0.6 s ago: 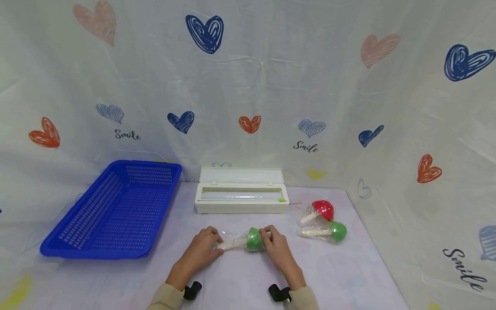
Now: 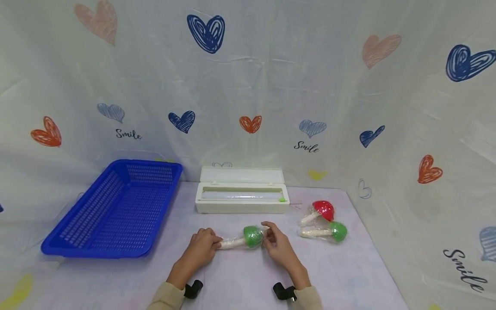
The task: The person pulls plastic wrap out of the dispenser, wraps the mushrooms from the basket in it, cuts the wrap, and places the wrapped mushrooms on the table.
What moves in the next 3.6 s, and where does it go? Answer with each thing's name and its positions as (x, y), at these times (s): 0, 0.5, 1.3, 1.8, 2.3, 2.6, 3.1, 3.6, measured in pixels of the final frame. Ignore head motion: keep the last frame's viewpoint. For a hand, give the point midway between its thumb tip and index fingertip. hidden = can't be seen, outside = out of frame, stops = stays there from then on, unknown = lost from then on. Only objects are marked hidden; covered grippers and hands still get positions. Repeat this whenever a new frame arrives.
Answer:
green-capped toy mushroom in plastic wrap: (243, 240) (240, 239) (245, 238) (254, 236) (273, 239) (283, 244) (304, 249) (327, 250)
left hand: (218, 247) (214, 245) (219, 243) (228, 244) (247, 246) (256, 249) (278, 250) (303, 257)
right hand: (261, 236) (259, 240) (263, 235) (271, 234) (291, 236) (301, 245) (325, 254) (350, 252)

